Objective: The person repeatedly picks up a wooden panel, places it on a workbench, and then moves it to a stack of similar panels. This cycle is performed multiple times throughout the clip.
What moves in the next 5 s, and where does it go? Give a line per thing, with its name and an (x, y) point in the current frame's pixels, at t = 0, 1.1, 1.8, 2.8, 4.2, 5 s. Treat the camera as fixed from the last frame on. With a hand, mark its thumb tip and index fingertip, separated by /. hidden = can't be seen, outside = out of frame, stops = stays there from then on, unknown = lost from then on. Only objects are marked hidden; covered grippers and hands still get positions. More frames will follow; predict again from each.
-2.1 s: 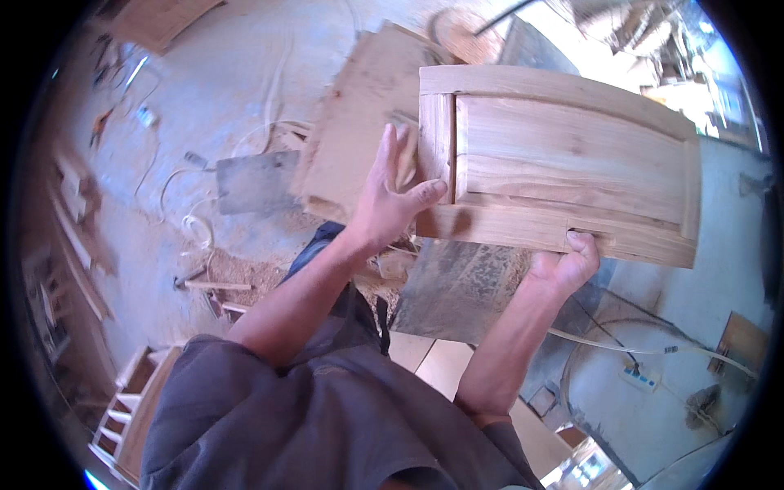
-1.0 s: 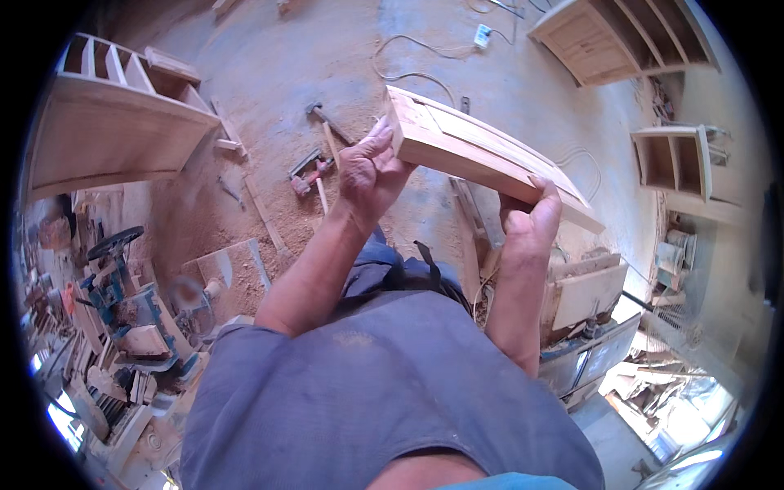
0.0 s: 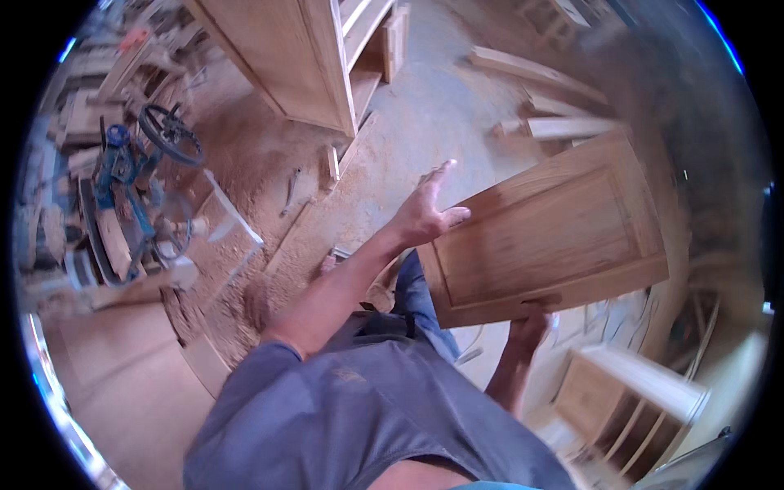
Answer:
wooden cabinet door panel: (545, 233) (434, 76) (368, 73) (349, 79) (345, 77) (340, 72)
left hand: (464, 212)/(449, 166) (404, 89)/(393, 86) (367, 90)/(361, 94) (351, 103)/(349, 115) (350, 129)/(346, 134) (352, 117)/(340, 123)
right hand: (531, 298)/(543, 285) (444, 64)/(440, 63) (370, 67)/(365, 62) (359, 70)/(356, 67) stops

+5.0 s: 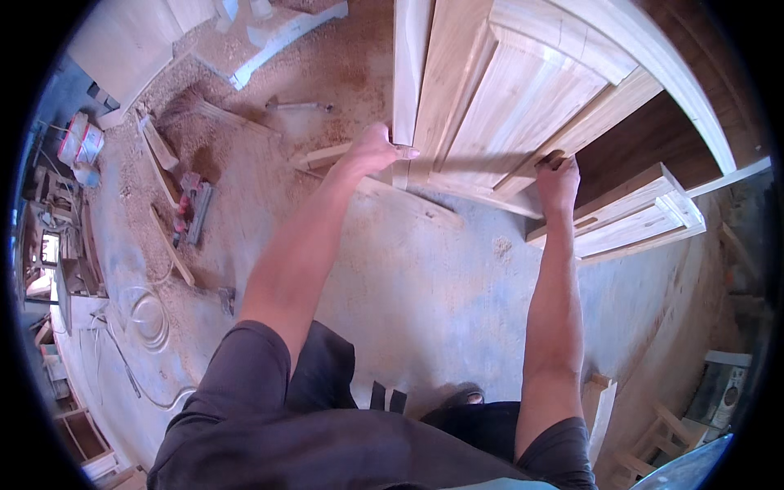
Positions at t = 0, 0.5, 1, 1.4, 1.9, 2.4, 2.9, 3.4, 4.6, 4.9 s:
wooden cabinet door panel: (521, 104) (523, 102) (510, 114) (516, 118) (484, 143) (510, 102) (505, 99) (492, 91) (494, 93) (498, 88)
left hand: (417, 154)/(405, 137) (438, 84)/(410, 65) (430, 79)/(411, 74) (429, 72)/(420, 65) (421, 73)/(407, 69) (430, 72)/(406, 72) (445, 51)/(416, 24) (418, 40)/(403, 18) (454, 86)/(379, 35) (489, 58)/(425, 7)
right hand: (543, 161)/(550, 157) (544, 160)/(549, 150) (543, 153)/(548, 151) (543, 154)/(551, 150) (534, 149)/(543, 139) (542, 151)/(548, 144) (540, 151)/(546, 141) (533, 145)/(542, 139) (530, 142)/(543, 136) (536, 143)/(543, 145)

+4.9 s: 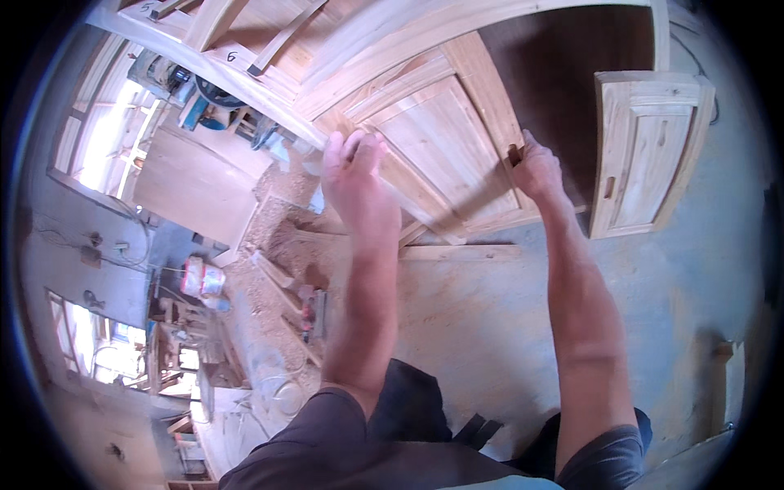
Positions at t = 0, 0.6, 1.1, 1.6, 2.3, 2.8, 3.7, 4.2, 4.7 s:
wooden cabinet door panel: (431, 141) (454, 141) (449, 145) (446, 146) (448, 144) (443, 143) (448, 136) (454, 153) (471, 218)
left hand: (377, 145)/(339, 136) (354, 138)/(371, 129) (360, 142)/(377, 126) (351, 146)/(313, 144) (380, 145)/(342, 139) (398, 151)/(324, 152) (398, 152)/(325, 153) (391, 158)/(332, 152) (371, 208)/(347, 187)
right hand: (514, 151)/(526, 146) (520, 152)/(533, 134) (517, 153)/(530, 139) (528, 150)/(526, 138) (525, 151)/(529, 135) (511, 152)/(523, 138) (516, 155)/(529, 146) (521, 163)/(521, 151) (538, 242)/(536, 226)

